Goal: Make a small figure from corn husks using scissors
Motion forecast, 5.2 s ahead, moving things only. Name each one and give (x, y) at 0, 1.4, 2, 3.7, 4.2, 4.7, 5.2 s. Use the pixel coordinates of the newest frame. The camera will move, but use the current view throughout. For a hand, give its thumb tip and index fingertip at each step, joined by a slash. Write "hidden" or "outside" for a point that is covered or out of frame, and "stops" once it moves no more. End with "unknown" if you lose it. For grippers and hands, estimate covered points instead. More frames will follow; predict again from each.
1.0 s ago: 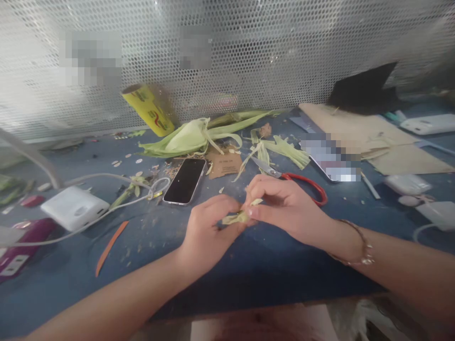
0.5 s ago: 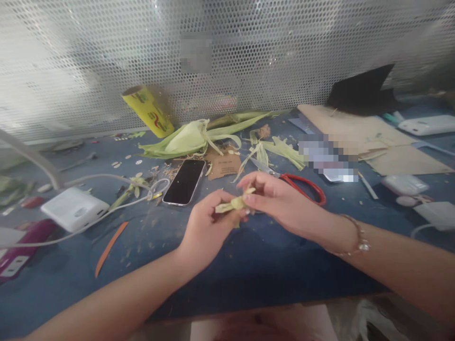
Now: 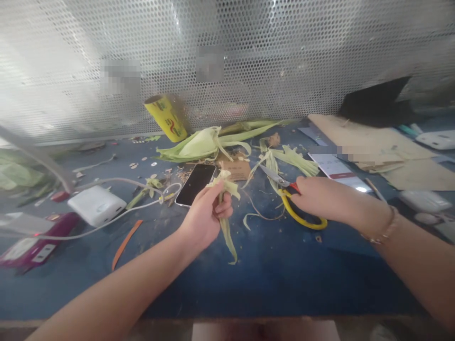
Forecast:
small knotted corn husk figure: (225, 184) (211, 173) (215, 175) (215, 174) (223, 179) (231, 182) (222, 178)
red and yellow handled scissors: hidden (279, 167) (268, 185) (265, 194) (271, 181) (276, 170) (275, 182)
left hand: (225, 180)/(224, 194) (208, 176)/(206, 180) (217, 175)/(215, 176) (218, 175)/(214, 177) (224, 176)/(220, 182) (233, 188)/(229, 183) (222, 180)/(217, 180)

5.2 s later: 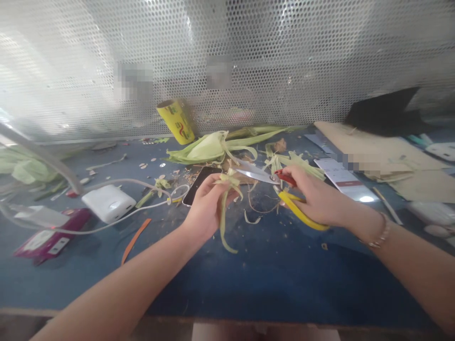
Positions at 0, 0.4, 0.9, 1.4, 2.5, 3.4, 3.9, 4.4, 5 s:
small knotted corn husk figure: (230, 181) (231, 181) (215, 192) (217, 205) (222, 195) (221, 186) stops
red and yellow handled scissors: (282, 187) (280, 183) (278, 191) (282, 200) (290, 194) (281, 190) (280, 190) stops
left hand: (230, 182)/(225, 182) (229, 183)/(225, 181) (214, 188)/(224, 181) (217, 203)/(238, 186) (222, 194)/(221, 185) (220, 185)/(214, 181) (218, 185)/(212, 181) (217, 185)/(213, 180) (221, 186)/(215, 184)
right hand: (279, 200)/(278, 179) (280, 196)/(280, 176) (283, 205)/(275, 183) (290, 212)/(278, 193) (300, 206)/(296, 188) (292, 204)/(298, 182) (292, 201)/(298, 180) (293, 201)/(298, 182) (291, 201)/(298, 186)

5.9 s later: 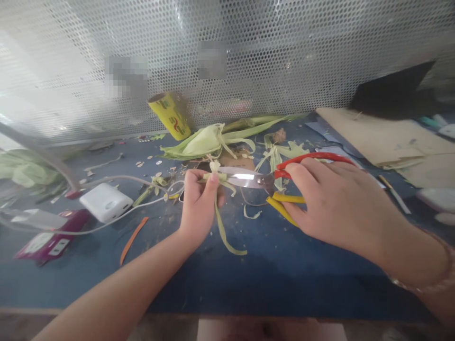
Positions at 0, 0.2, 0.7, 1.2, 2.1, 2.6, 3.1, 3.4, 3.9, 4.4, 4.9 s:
small knotted corn husk figure: (216, 177) (219, 178) (220, 177) (218, 179) (219, 175) (218, 177) (220, 180) (219, 181) (220, 179) (227, 181) (250, 195)
red and yellow handled scissors: (270, 182) (272, 181) (271, 184) (272, 183) (290, 169) (284, 178) (283, 179) (282, 179) (283, 176) (285, 184) (288, 195)
left hand: (215, 174)/(208, 181) (222, 175)/(210, 182) (219, 170)/(209, 185) (221, 171)/(211, 187) (219, 173)/(215, 173) (223, 179)/(217, 175) (228, 185)/(217, 178) (229, 185)/(217, 178) (226, 180)/(216, 177) (233, 182)/(228, 180) (252, 201)/(244, 190)
right hand: (288, 195)/(290, 182) (293, 194)/(293, 180) (290, 196)/(288, 182) (291, 193)/(297, 189) (292, 185)/(290, 163) (292, 191)/(288, 172) (295, 189)/(287, 173) (293, 187)/(284, 171) (294, 184)/(285, 170) unknown

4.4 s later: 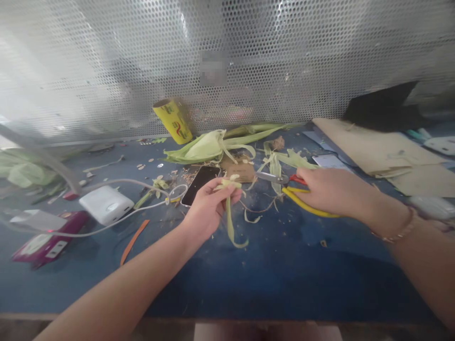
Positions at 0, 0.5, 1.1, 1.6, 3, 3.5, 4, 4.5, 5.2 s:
small knotted corn husk figure: (230, 185) (252, 199) (255, 207) (251, 211) (260, 200) (224, 177) (219, 178) (219, 176) (224, 178)
red and yellow handled scissors: (286, 189) (290, 199) (290, 199) (290, 199) (290, 199) (283, 195) (283, 195) (292, 174) (279, 188)
left hand: (237, 186)/(232, 185) (254, 205)/(247, 194) (259, 212)/(252, 197) (262, 208)/(253, 203) (261, 211)/(258, 202) (223, 182)/(231, 183) (215, 168)/(230, 173) (220, 174)/(221, 180) (227, 178)/(228, 182)

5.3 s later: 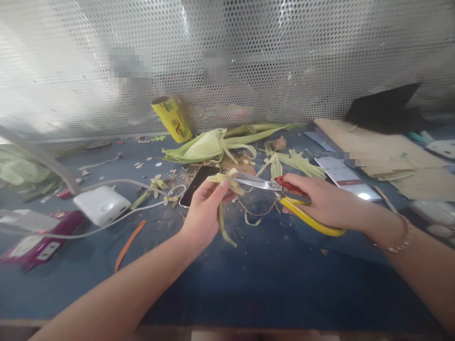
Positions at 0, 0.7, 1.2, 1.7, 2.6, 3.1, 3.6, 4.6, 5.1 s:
red and yellow handled scissors: (282, 190) (281, 194) (285, 199) (285, 200) (284, 200) (284, 199) (289, 186) (283, 192) (284, 188)
left hand: (230, 181)/(231, 183) (233, 183)/(235, 184) (232, 183)/(233, 191) (233, 183)/(234, 191) (232, 185)/(230, 196) (232, 184)/(231, 195) (235, 186)/(233, 194) (235, 189)/(235, 190) (235, 189)/(233, 195)
right hand: (280, 206)/(277, 189) (280, 207)/(284, 203) (283, 214)/(286, 216) (284, 217)/(286, 216) (280, 215)/(283, 215) (279, 212)/(298, 215) (281, 200)/(296, 194) (288, 201)/(287, 189) (290, 196)/(299, 193)

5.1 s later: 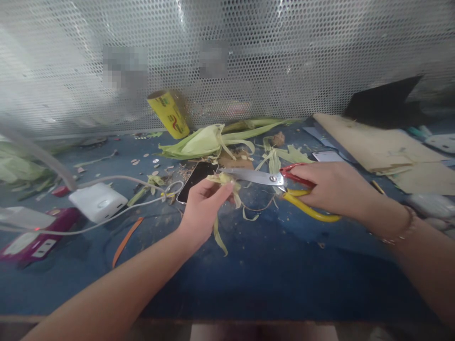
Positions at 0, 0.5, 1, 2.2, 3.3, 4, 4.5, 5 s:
small knotted corn husk figure: (225, 181) (228, 183) (245, 190) (246, 189) (242, 191) (233, 189) (222, 182) (218, 188)
red and yellow handled scissors: (282, 183) (286, 184) (290, 192) (290, 192) (290, 192) (283, 189) (283, 186) (285, 167)
left hand: (232, 184)/(231, 190) (231, 178)/(230, 192) (252, 195)/(248, 191) (246, 192)/(246, 189) (248, 193)/(245, 192) (242, 196)/(238, 192) (224, 180)/(224, 182) (218, 177)/(216, 182)
right hand: (288, 192)/(298, 188) (287, 189)/(304, 194) (260, 204)/(260, 190) (254, 205)/(257, 203) (263, 201)/(267, 206) (291, 200)/(296, 194) (295, 191)/(292, 190) (283, 180)/(286, 178)

